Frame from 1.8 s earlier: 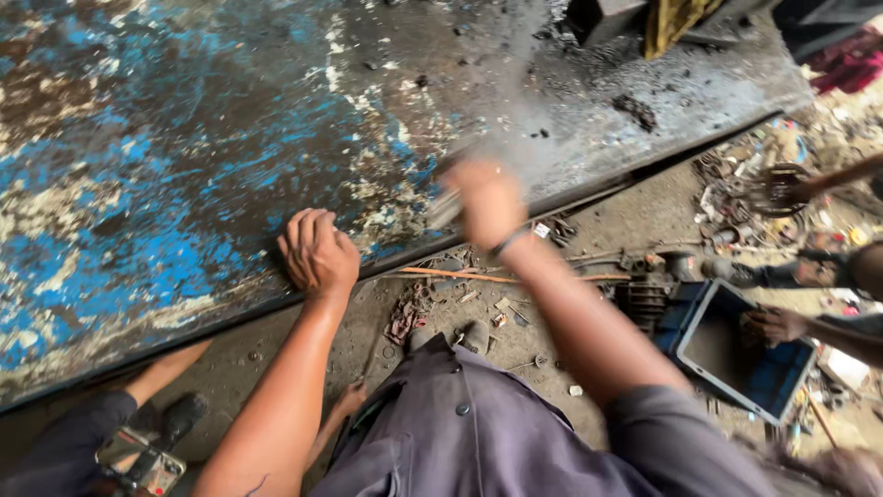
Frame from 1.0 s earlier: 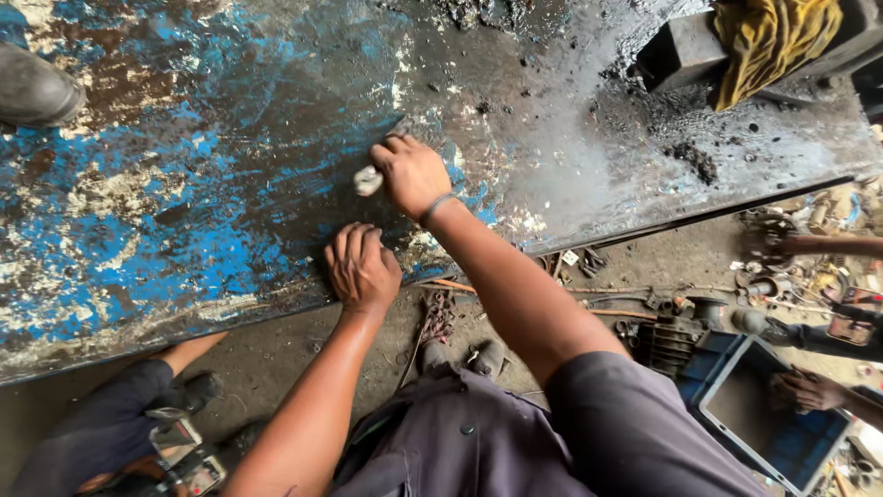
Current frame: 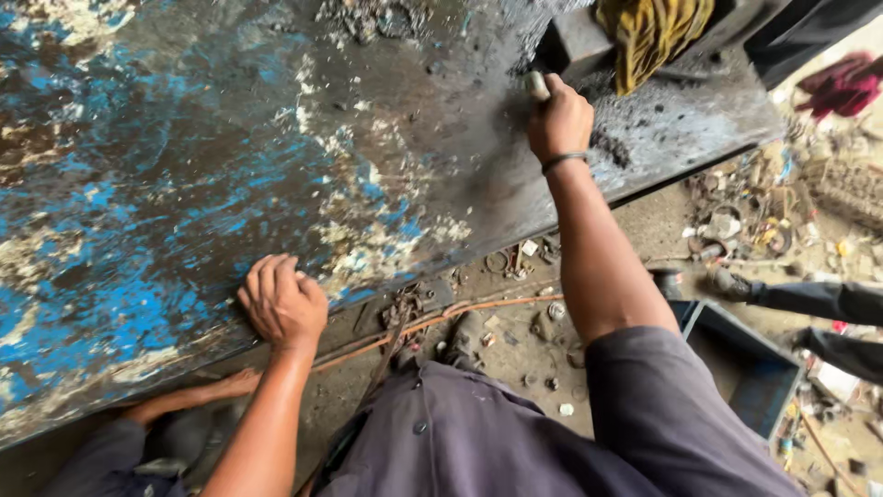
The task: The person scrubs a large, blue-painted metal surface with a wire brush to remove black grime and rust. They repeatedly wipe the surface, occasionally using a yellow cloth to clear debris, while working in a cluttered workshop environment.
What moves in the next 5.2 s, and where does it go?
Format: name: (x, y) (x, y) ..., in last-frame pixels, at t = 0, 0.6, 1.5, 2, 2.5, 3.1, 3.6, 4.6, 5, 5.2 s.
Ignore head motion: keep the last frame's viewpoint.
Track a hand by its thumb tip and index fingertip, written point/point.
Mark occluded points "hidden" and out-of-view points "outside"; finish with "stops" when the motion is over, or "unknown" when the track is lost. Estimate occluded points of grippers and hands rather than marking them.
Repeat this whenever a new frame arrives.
metal scraper with handle: (541, 88) (513, 130) (581, 115) (613, 133) (583, 129) (594, 129) (600, 144) (485, 274) (516, 249) (553, 222)
left hand: (297, 273)/(294, 260) (302, 276)/(297, 262) (304, 276)/(299, 263) (299, 282)/(294, 270) (288, 282)/(284, 268) (289, 282)/(286, 268) (284, 277)/(278, 263) (412, 244)/(417, 228) (436, 237)/(437, 223) (440, 242)/(440, 228)
right hand: (533, 97)/(533, 91) (509, 128)/(505, 124) (576, 115)/(570, 115) (613, 125)/(610, 124) (578, 123)/(575, 116) (595, 126)/(588, 127) (591, 143)/(598, 137) (496, 282)/(481, 270) (532, 249)/(519, 243) (553, 223)/(551, 212)

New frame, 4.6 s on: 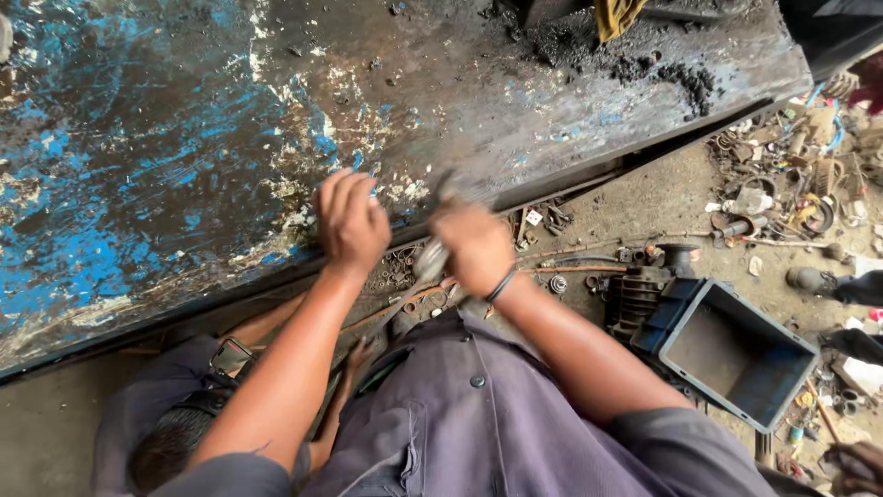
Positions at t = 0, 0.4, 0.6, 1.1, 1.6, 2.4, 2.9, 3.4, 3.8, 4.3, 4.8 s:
metal scraper with handle: (439, 232) (478, 209) (515, 182) (535, 182) (569, 154) (625, 68) (631, 59) (692, 86) (601, 147) (581, 151) (597, 165)
left hand: (369, 198)/(372, 181) (399, 193)/(400, 179) (402, 199)/(402, 184) (400, 205)/(403, 192) (404, 198)/(405, 183) (407, 189)/(403, 169) stops
right hand: (451, 241)/(434, 228) (494, 210)/(481, 203) (514, 183)/(513, 170) (532, 175)/(530, 172) (582, 139)/(578, 134) (617, 70)/(616, 66) (626, 55)/(632, 61) (698, 80)/(696, 75) (606, 147)/(603, 133) (613, 141)/(603, 130) (636, 163)/(618, 147)

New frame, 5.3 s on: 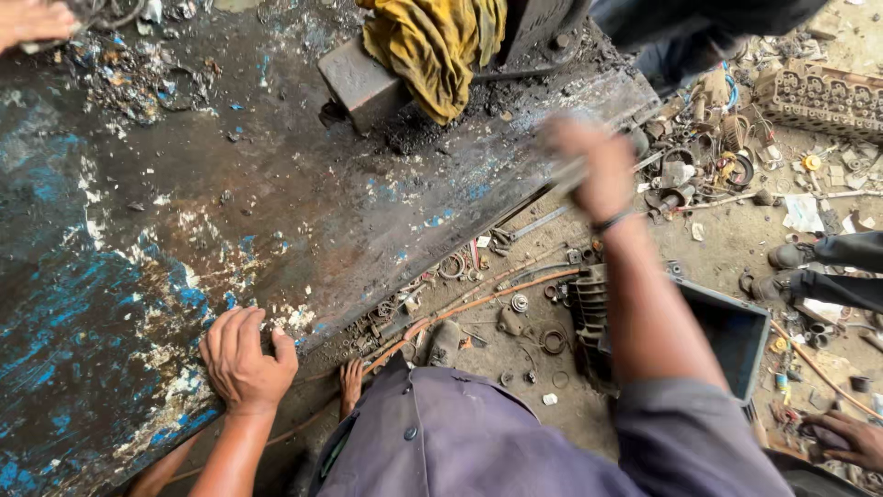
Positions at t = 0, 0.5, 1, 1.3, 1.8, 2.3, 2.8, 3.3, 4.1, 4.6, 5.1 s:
metal scraper with handle: (566, 159) (615, 88) (629, 60) (610, 96) (636, 70) (787, 14) (640, 83) (707, 114) (368, 265) (407, 262) (410, 251)
left hand: (275, 330)/(261, 313) (275, 331)/(261, 313) (278, 333)/(264, 314) (279, 335)/(267, 316) (276, 334)/(262, 317) (279, 331)/(265, 313) (276, 328)/(262, 312) (277, 334)/(262, 315) (280, 335)/(266, 318) (284, 339)/(269, 322) (307, 328)/(291, 298)
right hand: (578, 128)/(566, 137) (603, 83)/(588, 77) (614, 54)/(599, 55) (599, 96)/(582, 85) (625, 76)/(614, 69) (755, 8)/(761, 1) (625, 89)/(619, 73) (745, 106)/(730, 92) (367, 271)/(357, 249) (433, 291)/(451, 268) (434, 281)/(427, 257)

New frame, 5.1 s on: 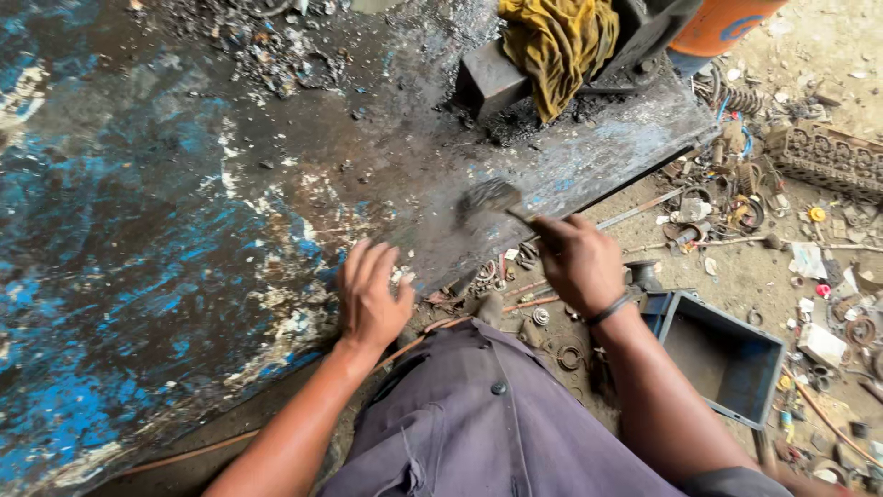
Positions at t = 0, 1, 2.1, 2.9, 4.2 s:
metal scraper with handle: (519, 214) (516, 186) (493, 157) (494, 151) (552, 185)
left hand: (407, 277)/(399, 247) (495, 168)/(503, 148) (489, 189)/(488, 149) (483, 174)/(484, 140) (543, 217)/(548, 176)
right hand: (537, 241)/(532, 220) (521, 188)/(522, 182) (507, 170)/(506, 157) (501, 161)/(501, 149) (567, 201)/(559, 185)

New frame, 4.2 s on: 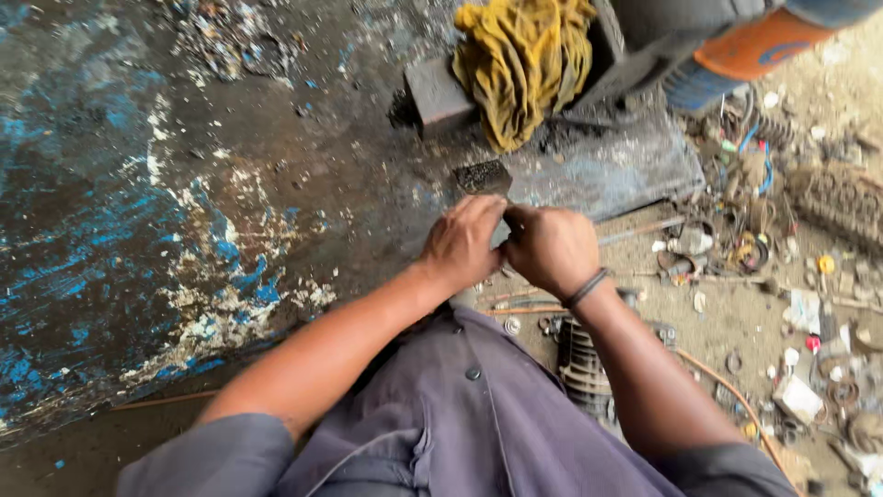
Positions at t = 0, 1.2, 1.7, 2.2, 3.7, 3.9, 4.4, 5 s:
metal scraper with handle: (499, 202) (478, 165) (488, 201) (497, 208) (479, 163) (475, 140) (468, 161) (460, 127)
yellow cloth: (524, 64) (524, 64) (500, 60) (487, 11) (110, 304) stops
left hand: (492, 233)/(498, 192) (463, 219)/(469, 159) (483, 129)/(488, 77) outside (483, 249)/(475, 163) (463, 212)/(459, 135) (460, 212)/(458, 137) (449, 180)/(450, 111)
right hand: (510, 221)/(505, 203) (476, 171)/(475, 156) (489, 218)/(491, 193) (511, 238)/(518, 210) (481, 183)/(482, 172) (471, 164)/(473, 152) (466, 162)/(468, 146) (454, 137)/(463, 122)

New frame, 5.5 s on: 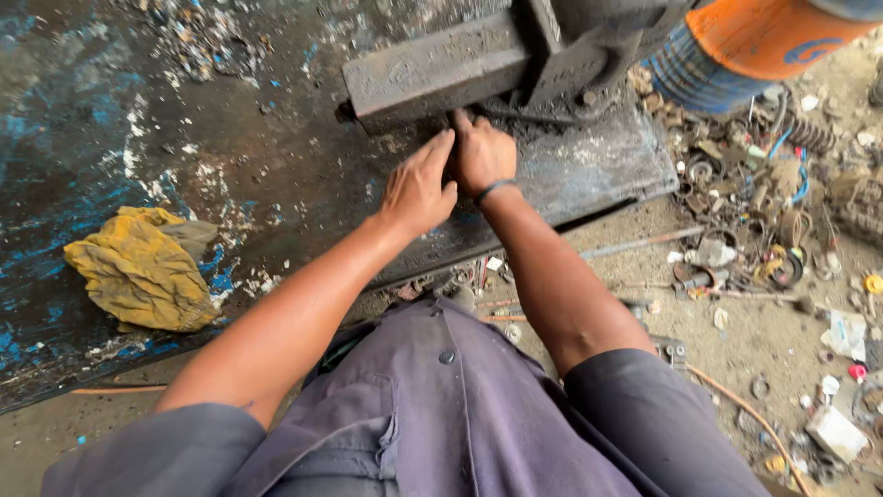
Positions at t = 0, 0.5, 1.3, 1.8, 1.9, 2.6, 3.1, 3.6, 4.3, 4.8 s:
metal scraper with handle: (454, 127) (482, 183) (764, 156) (713, 180) (709, 182) (548, 236) (536, 212) (805, 154) (506, 225) (438, 183)
left hand: (450, 181)/(445, 128) (417, 237)/(409, 199) (464, 268)/(466, 239) (452, 262)/(452, 233) (458, 262)/(460, 233) (543, 249)/(555, 217) (528, 212)/(543, 181) (523, 239)/(529, 211) (516, 246)/(507, 254) (422, 186)/(423, 177)
right hand: (454, 136)/(457, 109) (493, 217)/(492, 185) (746, 154)/(763, 153) (715, 193)/(721, 195) (703, 199)/(718, 196) (551, 261)/(555, 249) (538, 236)/(546, 220) (743, 205)/(746, 192) (507, 282)/(528, 247) (467, 219)/(470, 174)

